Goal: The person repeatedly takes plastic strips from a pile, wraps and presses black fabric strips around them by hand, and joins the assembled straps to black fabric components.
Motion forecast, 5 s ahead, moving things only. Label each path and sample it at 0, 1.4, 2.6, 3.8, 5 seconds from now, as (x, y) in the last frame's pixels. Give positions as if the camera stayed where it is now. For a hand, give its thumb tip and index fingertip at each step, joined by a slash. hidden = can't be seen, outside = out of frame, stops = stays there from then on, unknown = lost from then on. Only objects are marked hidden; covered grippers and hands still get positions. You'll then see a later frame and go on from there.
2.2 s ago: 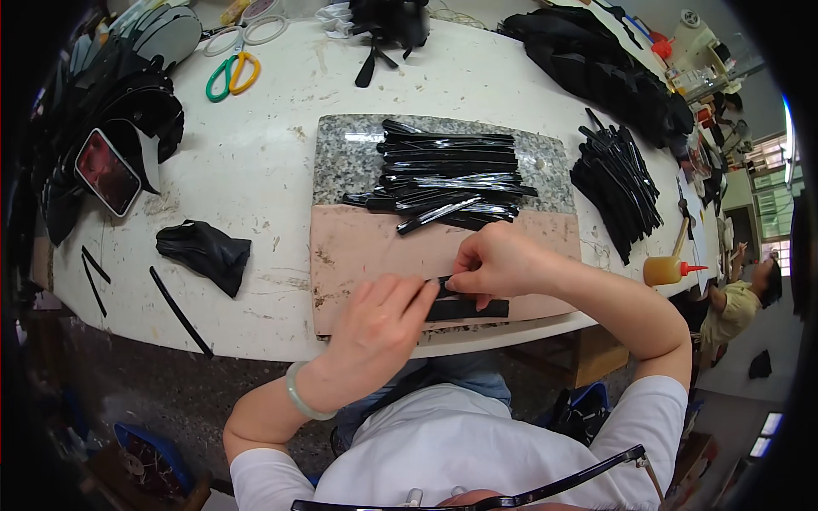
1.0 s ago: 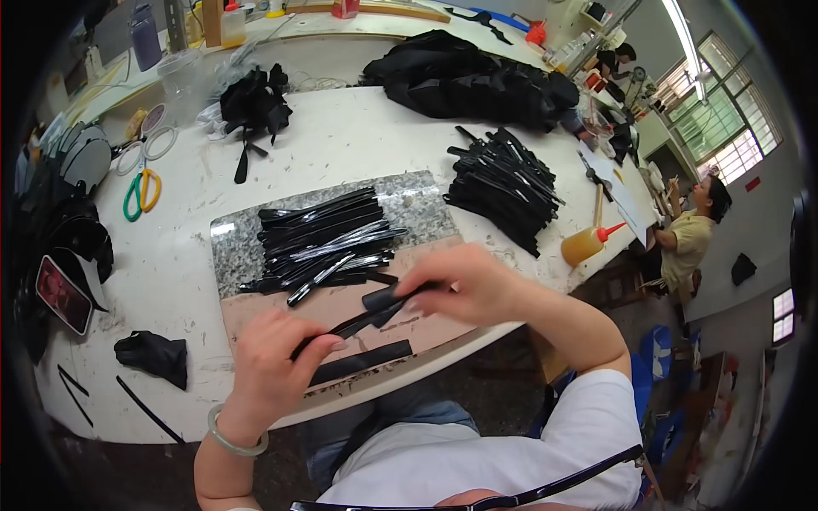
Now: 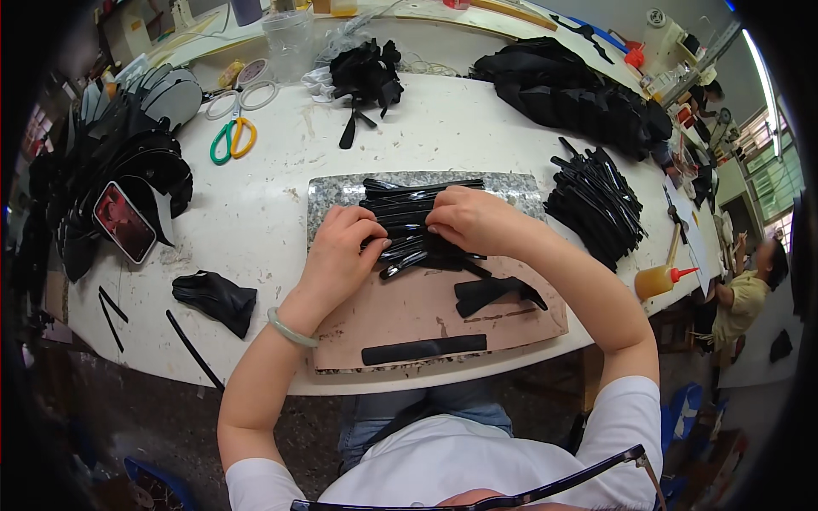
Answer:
black fabric strip: (424, 349) (413, 351) (469, 353) hidden hidden
wavy black fabric strip: (498, 293) (498, 293) (498, 293) (471, 309) (425, 341)
left hand: (383, 242)/(379, 236) (370, 358)/(380, 348) (455, 359)/(460, 344) (442, 321)/(437, 305) (374, 364)/(375, 344)
right hand: (435, 233)/(434, 226) (442, 346)/(453, 350) (492, 357)/(500, 342) (504, 322)/(505, 298) (588, 232)/(554, 243)

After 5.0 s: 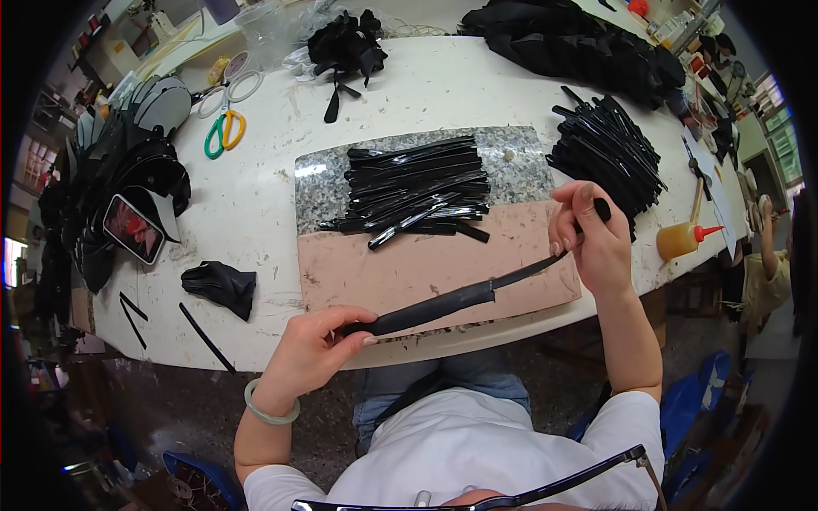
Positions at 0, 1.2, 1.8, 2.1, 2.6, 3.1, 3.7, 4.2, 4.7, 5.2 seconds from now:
wavy black fabric strip: (419, 313) (369, 303) stops
black fabric strip: (537, 267) (485, 282) (445, 304) (467, 312) (486, 299) (489, 306) (480, 354) (459, 312) (437, 315) (437, 315)
left hand: (367, 339)/(368, 319) (444, 342)/(431, 315) (413, 327)/(413, 308) (206, 283)/(167, 256) (144, 246)/(102, 209) (127, 206)/(115, 191) (445, 369)/(460, 345) (408, 330)/(410, 315) (372, 293)/(369, 275) (368, 227)/(360, 205)
right hand: (588, 183)/(551, 198) (445, 338)/(442, 281) (491, 290)/(493, 271) (509, 292)/(515, 285) (526, 284)/(528, 275) (526, 297)/(526, 284) (517, 341)/(511, 326) (499, 295)/(512, 275) (418, 205)/(416, 197) (410, 214)/(412, 208)

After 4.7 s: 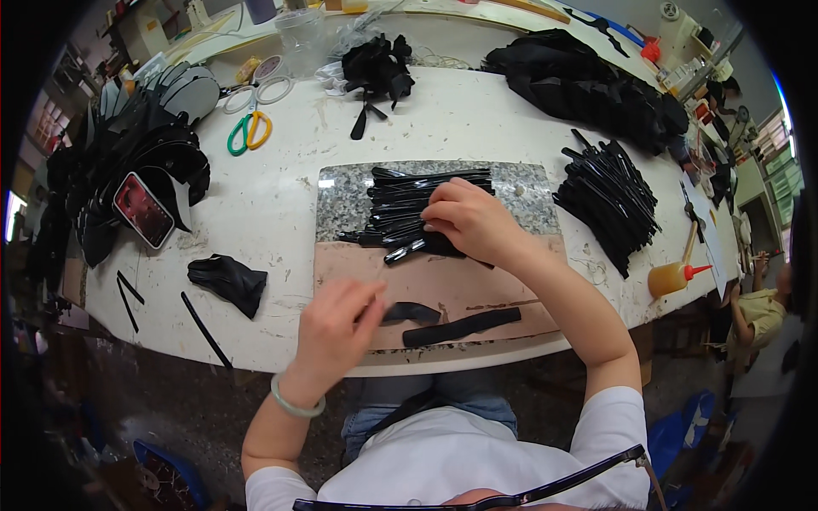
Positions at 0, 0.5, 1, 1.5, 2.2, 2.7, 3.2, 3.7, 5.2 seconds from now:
wavy black fabric strip: (403, 312) (403, 312) (403, 312) (403, 312) (403, 312) (403, 312) (403, 312) (403, 312) (419, 320)
black fabric strip: (463, 328) (463, 328) (463, 328) (463, 328) (435, 332) (476, 321) (498, 322) (518, 324) hidden
glossy black plastic strip: hidden hidden (459, 176) (443, 343) (439, 328) (474, 320) (498, 320) hidden hidden
left hand: (383, 305)/(383, 288) (384, 244)/(378, 222) (385, 248)/(380, 224) (372, 274)/(369, 251) (403, 345)/(414, 334) (461, 359)/(474, 330) (480, 365)/(492, 322) (496, 339)/(504, 315) (479, 374)/(475, 323)
right hand: (433, 228)/(432, 221) (423, 236)/(425, 231) (474, 185)/(466, 179) (461, 339)/(460, 337) (460, 333)/(470, 334) (485, 325)/(496, 329) (513, 323)/(523, 328) (529, 342)/(533, 333) (437, 210)/(434, 198)

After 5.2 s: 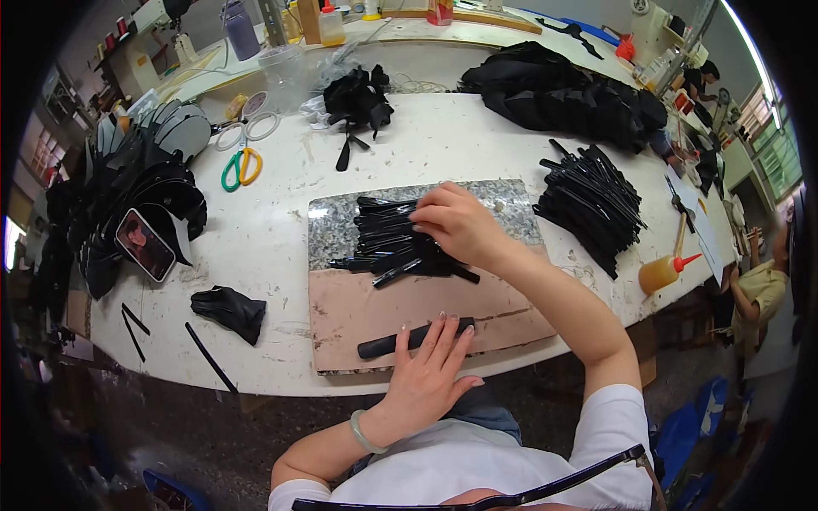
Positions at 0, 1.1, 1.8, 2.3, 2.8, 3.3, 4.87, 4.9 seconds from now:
wavy black fabric strip: (414, 337) (413, 342) (413, 342) (413, 342) (416, 347) (434, 348) (519, 271) (548, 237)
glossy black plastic strip: hidden (382, 226) (527, 258) (386, 343) (404, 338) (427, 339) hidden hidden
left hand: (475, 384)/(466, 335) (372, 234)/(368, 223) (360, 238)/(356, 223) (346, 345)/(350, 333) (369, 352)/(374, 343) (386, 364)/(405, 348) (399, 353)/(396, 330) (383, 349)/(379, 324)
right hand: (422, 231)/(418, 221) (394, 226)/(389, 217) (508, 240)/(492, 232) (393, 346)/(405, 348) (428, 338)/(440, 341) (454, 341)/(467, 341) (563, 279)/(554, 260) (597, 251)/(591, 233)

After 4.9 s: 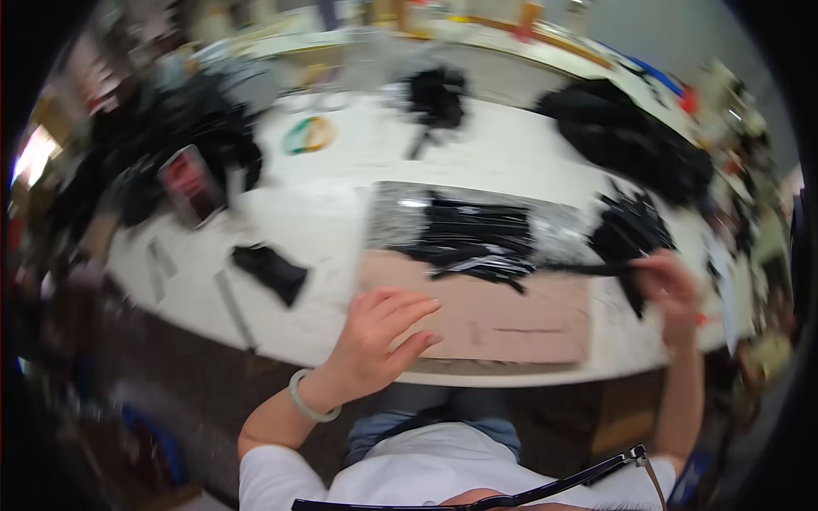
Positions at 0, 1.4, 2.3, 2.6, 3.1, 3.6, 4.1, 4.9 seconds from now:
black fabric strip: hidden (301, 212) (482, 337) stops
glossy black plastic strip: hidden hidden hidden hidden hidden hidden (570, 210) (453, 335)
left hand: (428, 341)/(430, 316) (297, 232)/(297, 228) (433, 357)/(452, 326) (427, 338)/(436, 302) (432, 237)/(442, 220) (434, 243)/(438, 224) (439, 251)/(439, 228) (428, 330)/(437, 323)
right hand: (638, 292)/(636, 274) (357, 279)/(340, 225) (511, 351)/(508, 310) (488, 255)/(486, 240) (465, 238)/(468, 229) (466, 237)/(465, 234) (567, 225)/(565, 215) (469, 341)/(476, 348)

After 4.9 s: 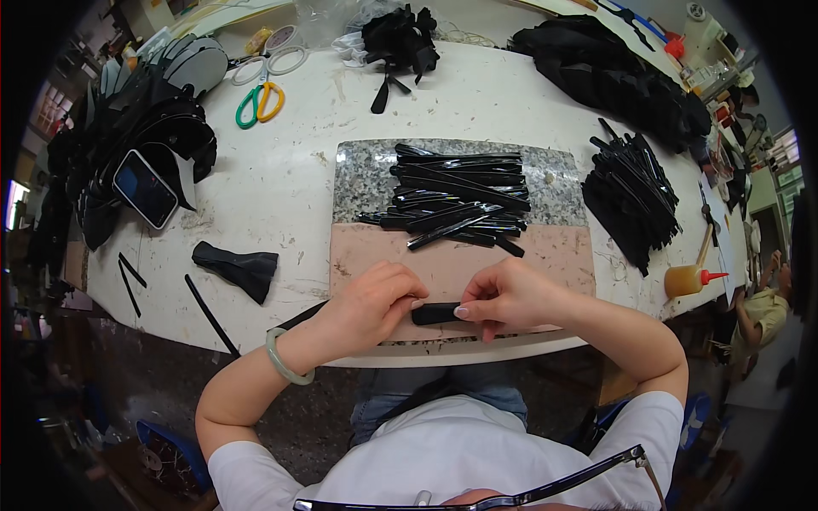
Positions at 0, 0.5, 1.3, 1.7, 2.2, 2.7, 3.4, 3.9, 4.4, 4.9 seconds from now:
black fabric strip: (441, 313) (470, 311) (504, 312) (509, 307) (528, 308) hidden hidden hidden hidden hidden
glossy black plastic strip: (441, 308) (471, 304) (504, 320) (509, 317) hidden hidden hidden hidden hidden hidden
glossy black plastic strip: hidden hidden hidden hidden hidden hidden hidden hidden (594, 182) (456, 309)
left hand: (412, 305)/(421, 297) (422, 320)/(440, 310) (462, 341)/(485, 317) (483, 336)/(503, 309) (517, 322)/(510, 310) (385, 210)/(386, 197) (399, 191)/(398, 178) (425, 189)/(419, 167) (438, 223)/(440, 199) (402, 286)/(413, 275)
right hand: (460, 313)/(468, 319) (492, 310)/(500, 313) (527, 321)/(532, 328) (523, 319)/(537, 317) (548, 317)/(548, 306) (673, 188)/(674, 184) (428, 197)/(436, 179) (443, 197)/(449, 179) (601, 191)/(593, 183) (463, 313)/(470, 315)

